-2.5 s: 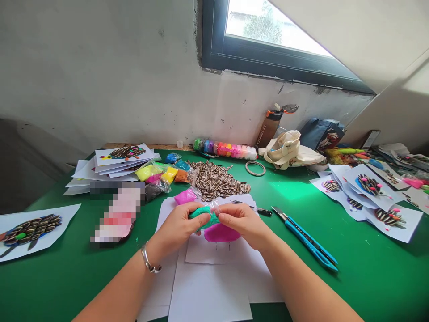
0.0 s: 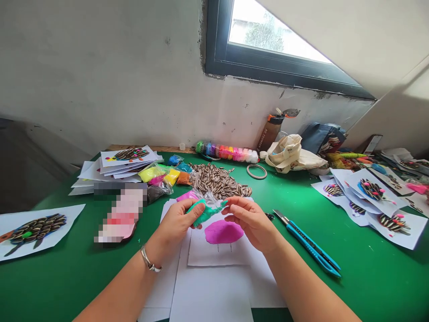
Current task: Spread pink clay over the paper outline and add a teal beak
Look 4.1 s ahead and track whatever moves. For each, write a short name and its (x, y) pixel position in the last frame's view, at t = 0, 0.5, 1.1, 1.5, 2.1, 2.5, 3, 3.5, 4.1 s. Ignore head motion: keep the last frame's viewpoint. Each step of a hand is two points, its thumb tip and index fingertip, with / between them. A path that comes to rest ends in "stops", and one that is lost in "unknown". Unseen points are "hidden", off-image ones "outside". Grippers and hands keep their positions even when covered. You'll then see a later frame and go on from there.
plastic bag of teal clay: (204, 210) (206, 213) (207, 215) (209, 217) (184, 202) (181, 207) stops
left hand: (210, 203)/(205, 215) (212, 207)/(206, 219) (213, 208)/(208, 220) (215, 212)/(212, 222) (193, 198)/(188, 191) (220, 213)/(221, 225) (219, 214)/(217, 222) (220, 211)/(215, 229) (211, 204)/(210, 219)
right hand: (230, 207)/(226, 204) (231, 205)/(227, 206) (227, 208)/(228, 206) (222, 215)/(222, 207) (234, 199)/(229, 205) (215, 226)/(206, 226) (217, 224)/(206, 219) (214, 222)/(209, 219) (216, 219)/(216, 225)

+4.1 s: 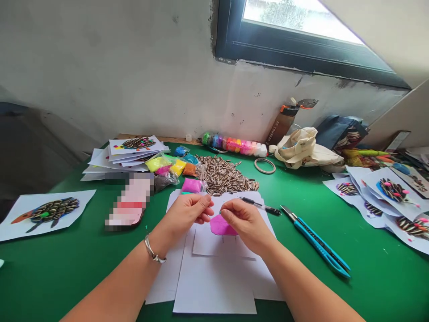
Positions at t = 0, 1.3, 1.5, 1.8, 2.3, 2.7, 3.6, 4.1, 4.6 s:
small piece of teal clay: hidden (218, 213) (217, 215) (215, 218) (211, 223) (209, 226) stops
left hand: (217, 195)/(215, 210) (221, 217)/(218, 222) (222, 217)/(219, 223) (207, 203)/(206, 209) (202, 215)/(205, 222) stops
right hand: (222, 211)/(221, 216) (222, 213)/(218, 215) (220, 214)/(218, 218) (219, 221)/(216, 228) (213, 224)/(208, 230) (216, 222)/(210, 225) (220, 227)/(210, 230) (222, 233)/(208, 230) (225, 234)/(208, 230)

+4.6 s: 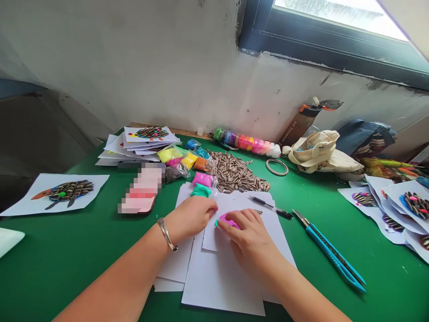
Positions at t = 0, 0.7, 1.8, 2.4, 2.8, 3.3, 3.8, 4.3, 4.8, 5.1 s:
right hand: (234, 230)/(218, 225) (228, 234)/(217, 231) (233, 234)/(221, 228) (234, 231)/(221, 228) (232, 234)/(220, 233) (231, 235)/(219, 234) (232, 229)/(220, 228) (232, 225)/(219, 222) stops

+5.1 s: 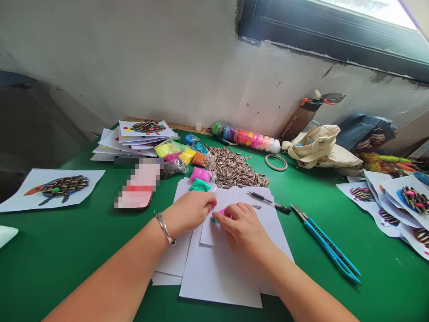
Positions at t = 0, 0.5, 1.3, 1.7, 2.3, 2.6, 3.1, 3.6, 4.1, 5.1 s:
right hand: (229, 223)/(215, 218) (230, 226)/(215, 220) (229, 229)/(217, 229) (230, 229)/(216, 226) (230, 222)/(216, 217) (230, 222)/(216, 217) (231, 227)/(216, 224) (233, 227)/(219, 228) (231, 229)/(220, 231) (219, 237)/(220, 221)

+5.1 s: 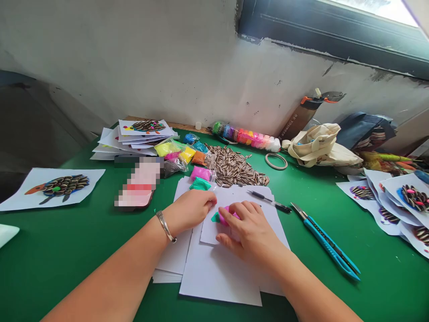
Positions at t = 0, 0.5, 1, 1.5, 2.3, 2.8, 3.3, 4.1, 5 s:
right hand: (219, 235)/(220, 219) (217, 239)/(219, 219) (218, 244)/(220, 221) (220, 241)/(220, 220) (220, 236)/(217, 220) (214, 241)/(214, 225) (211, 243)/(210, 225) (218, 232)/(215, 216) (219, 241)/(216, 229)

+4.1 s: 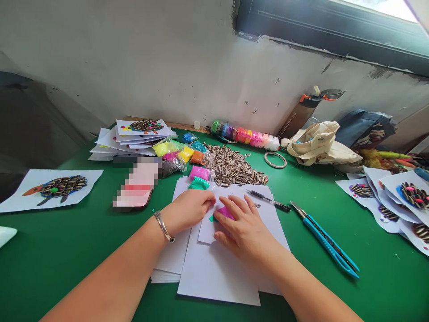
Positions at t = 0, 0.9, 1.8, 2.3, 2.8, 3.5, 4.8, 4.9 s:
left hand: (209, 202)/(214, 210) (210, 202)/(213, 211) (195, 228)/(217, 224) (188, 229)/(216, 215) (189, 229)/(216, 210) (189, 232)/(218, 215) (195, 229)/(212, 224) (196, 230)/(212, 223)
right hand: (217, 232)/(214, 215) (218, 241)/(215, 228) (258, 199)/(246, 196) (262, 198)/(252, 197) (262, 206)/(252, 209) (265, 204)/(253, 205) (229, 215)/(219, 217) (224, 216)/(215, 221)

